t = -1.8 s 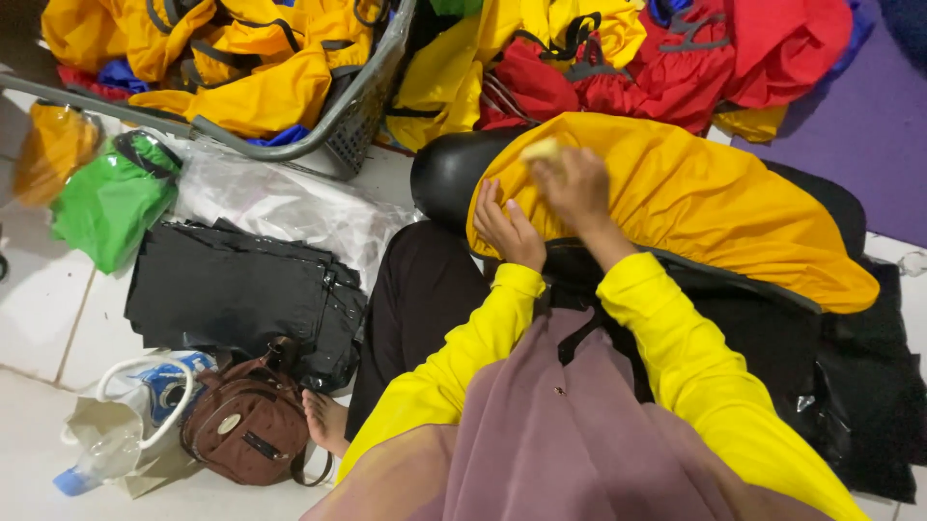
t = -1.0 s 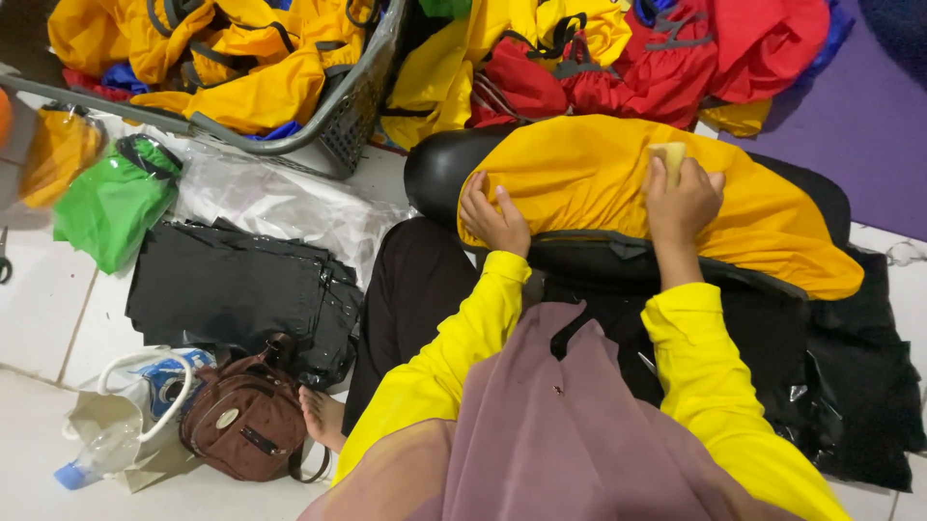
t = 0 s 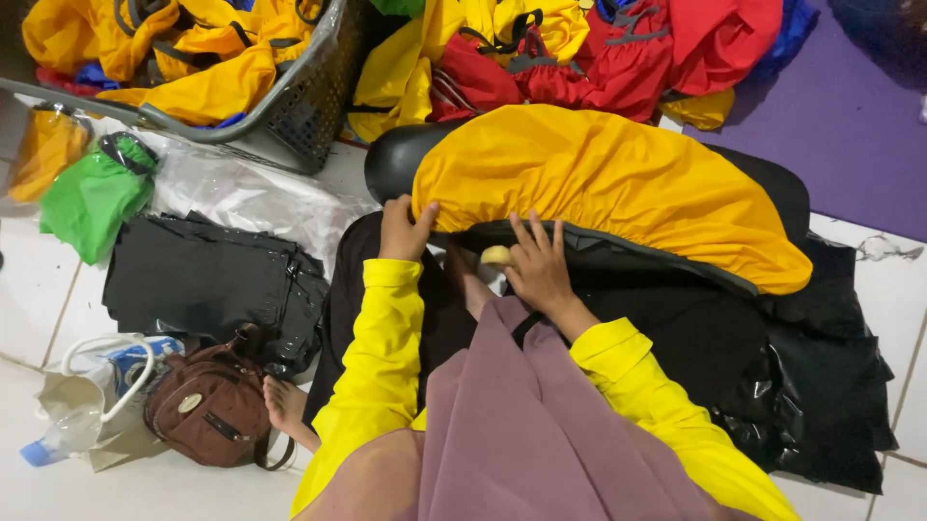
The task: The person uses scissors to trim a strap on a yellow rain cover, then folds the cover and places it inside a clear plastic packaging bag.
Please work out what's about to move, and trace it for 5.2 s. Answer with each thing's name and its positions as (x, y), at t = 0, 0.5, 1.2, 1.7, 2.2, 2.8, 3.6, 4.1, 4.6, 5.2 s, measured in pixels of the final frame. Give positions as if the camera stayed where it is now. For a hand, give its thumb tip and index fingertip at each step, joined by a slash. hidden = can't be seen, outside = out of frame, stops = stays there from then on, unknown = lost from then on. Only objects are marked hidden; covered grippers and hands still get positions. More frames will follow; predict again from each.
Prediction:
yellow rain cover: (608, 185) (635, 184) (633, 179) (637, 187) (624, 189) (599, 176) (593, 174) (597, 174) (597, 173) (572, 158)
small yellow sponge: (495, 256) (642, 232) (519, 194) (498, 177) (762, 241) (602, 202) (723, 169) (733, 187) (642, 236) (567, 197)
left hand: (436, 204)/(422, 216) (592, 193)/(572, 194) (582, 254)/(576, 217) (580, 256)/(582, 217) (589, 252)/(583, 209) (581, 253)/(594, 232) (578, 255)/(592, 233) (576, 255)/(591, 231) (577, 254)/(591, 234) (584, 258)/(587, 249)
right hand: (499, 263)/(514, 256) (640, 226)/(636, 214) (530, 199)/(538, 192) (500, 179)/(513, 175) (761, 229)/(761, 240) (606, 213)/(622, 211) (710, 172)/(722, 178) (731, 184)/(742, 197) (650, 230)/(652, 245) (564, 196)/(581, 197)

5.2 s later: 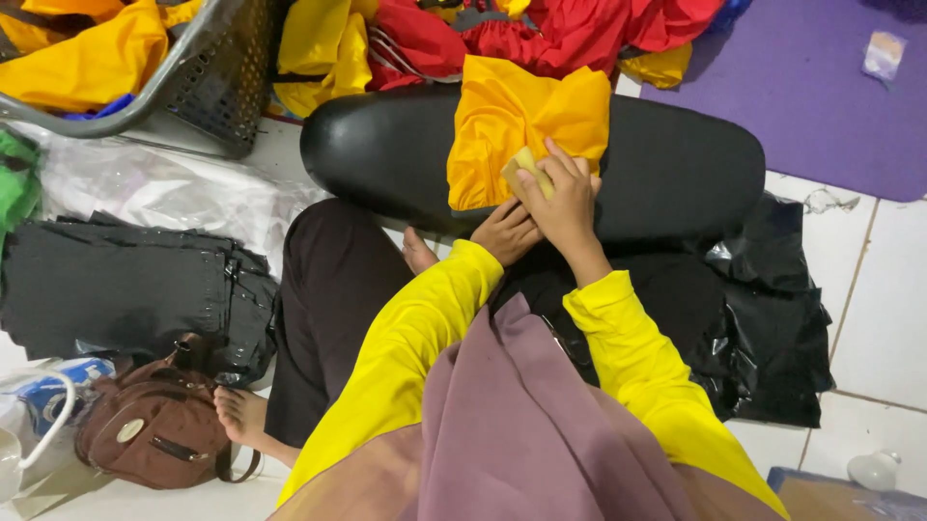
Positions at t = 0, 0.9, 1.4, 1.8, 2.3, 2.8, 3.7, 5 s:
yellow rain cover: (527, 127) (515, 137) (512, 150) (492, 146) (456, 150) (471, 146) (471, 141) (530, 176)
small yellow sponge: (524, 172) (525, 179) (514, 182) (640, 144) (478, 146) (558, 106) (500, 141) (606, 140)
left hand: (545, 233)/(548, 223) (534, 221)/(536, 208) (501, 238)/(510, 222) (455, 190)/(429, 146) (428, 156)/(426, 131) (415, 163)/(409, 133) (439, 159)/(402, 125) (502, 200)/(502, 210)
right hand: (521, 171)/(539, 171) (535, 183)/(547, 172) (520, 181)/(539, 173) (635, 150)/(653, 141) (481, 144)/(491, 147) (547, 107)/(565, 115) (508, 157)/(520, 157) (598, 150)/(612, 159)

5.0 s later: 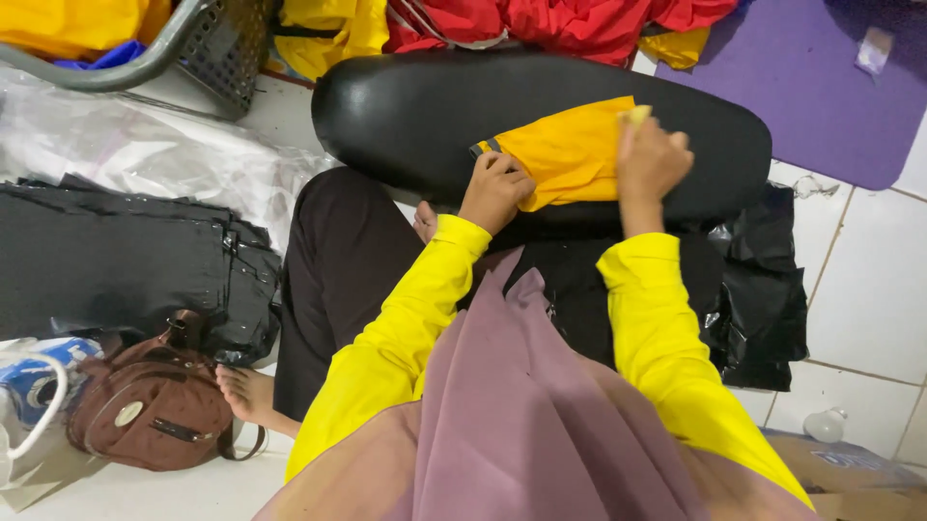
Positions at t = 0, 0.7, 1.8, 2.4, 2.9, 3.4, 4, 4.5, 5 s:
yellow rain cover: (562, 153) (563, 159) (546, 167) (510, 144) (527, 145) (517, 140) (538, 145) (533, 194) (525, 180)
small yellow sponge: (636, 119) (670, 153) (670, 158) (670, 158) (668, 143) (519, 133) (632, 158) stops
left hand: (531, 177)/(532, 187) (515, 161)/(528, 155) (533, 187)/(529, 202) (505, 150)/(512, 116) (526, 161)/(509, 112) (509, 156)/(505, 114) (514, 165)/(517, 116) (518, 185)/(536, 156) (336, 131)/(317, 107)
right hand: (625, 128)/(640, 139) (669, 146)/(697, 151) (574, 220)/(583, 172) (537, 131)/(538, 128) (670, 135)/(693, 123) (523, 125)/(525, 118) (565, 156)/(574, 106) (526, 189)/(534, 141) (531, 177)/(544, 156)

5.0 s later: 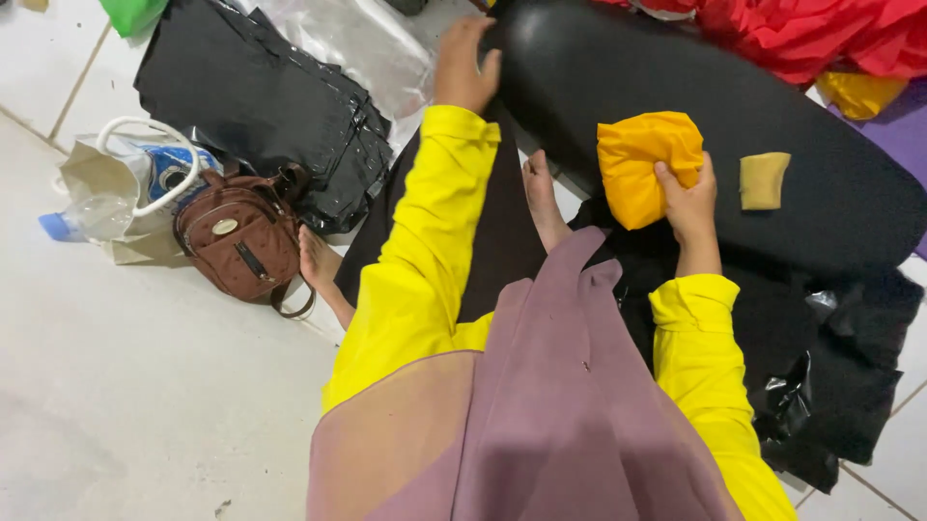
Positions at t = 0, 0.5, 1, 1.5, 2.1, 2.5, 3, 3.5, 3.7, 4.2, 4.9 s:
yellow rain cover: (649, 165) (651, 164) (645, 162) (679, 148) (711, 145) (708, 145) (707, 145) (705, 146) (704, 150) (814, 211) (707, 265)
clear plastic packaging bag: hidden (353, 55) (360, 20) (587, 99) (599, 90) (599, 102) (600, 92) (614, 85) (621, 80) outside (475, 180)
left hand: (495, 54)/(490, 24) (380, 88)/(384, 79) (348, 1)/(361, 7) (612, 169)/(597, 126) (601, 124)/(625, 80) (599, 86)/(596, 59) (561, 69)/(546, 35) (562, 34)/(554, 27) (587, 48)/(567, 12) (640, 112)/(650, 79) (576, 267)/(571, 227)
right hand: (658, 162)/(678, 148) (662, 158)/(681, 149) (657, 157)/(675, 150) (688, 146)/(709, 144) (728, 142)/(743, 138) (721, 147)/(740, 140) (716, 146)/(737, 140) (719, 144)/(736, 139) (715, 151)/(734, 147) (842, 237)/(834, 209) (731, 272)/(738, 241)

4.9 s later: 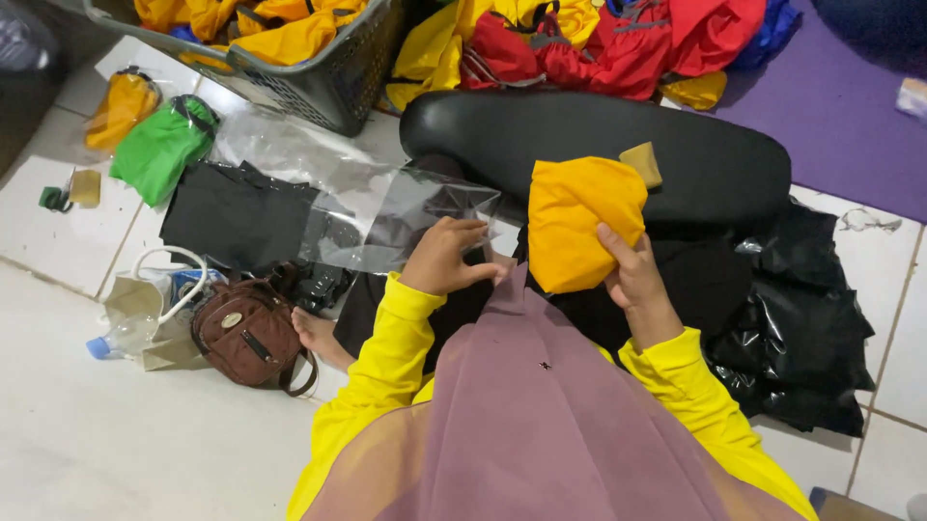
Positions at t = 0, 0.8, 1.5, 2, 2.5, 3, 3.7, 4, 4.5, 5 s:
yellow rain cover: (584, 221) (508, 244) (491, 245) (470, 236) (467, 232) (512, 182) (571, 176) (575, 160) (567, 156) (573, 123)
clear plastic packaging bag: (401, 214) (427, 216) (431, 199) (428, 220) (425, 215) (497, 142) (582, 150) (580, 144) (578, 146) (571, 142)
left hand: (497, 258)/(487, 232) (453, 252)/(461, 235) (465, 255)/(458, 217) (460, 276)/(468, 232) (467, 297)/(472, 224) (506, 218)/(533, 201) (540, 200)/(530, 182) (545, 194)/(539, 191) (543, 208)/(546, 211) (542, 216)/(541, 220)
right hand: (597, 218)/(600, 198) (528, 234)/(550, 192) (503, 231)/(496, 208) (479, 239)/(491, 209) (470, 232)/(489, 223) (528, 198)/(540, 183) (580, 186)/(593, 192) (576, 168)/(598, 171) (550, 212)/(545, 191) (543, 187)/(542, 154)

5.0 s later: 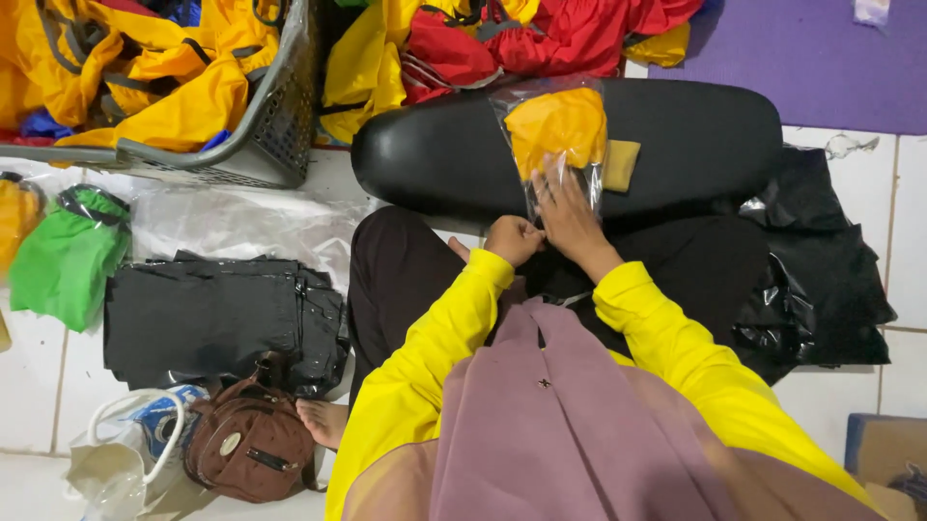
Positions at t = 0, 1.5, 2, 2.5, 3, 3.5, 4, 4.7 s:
yellow rain cover: (556, 130) (549, 114) (552, 137) (548, 139) (540, 168) (535, 168) (534, 158) (531, 149)
clear plastic packaging bag: (556, 149) (554, 158) (556, 179) (554, 181) (540, 168) (538, 147) (541, 137) (540, 130)
left hand: (541, 234)/(540, 236) (531, 181)/(543, 169) (510, 195)/(511, 190) (518, 194)/(524, 178) (505, 172)/(505, 174) (498, 163)/(483, 158) (563, 167)/(563, 134) (550, 163)/(553, 129)
right hand: (538, 205)/(531, 172) (594, 179)/(590, 173) (624, 202)/(616, 188) (605, 199)/(596, 192) (608, 155)/(599, 166) (584, 148)/(588, 160) (578, 141)/(594, 109) (558, 145)/(585, 109)

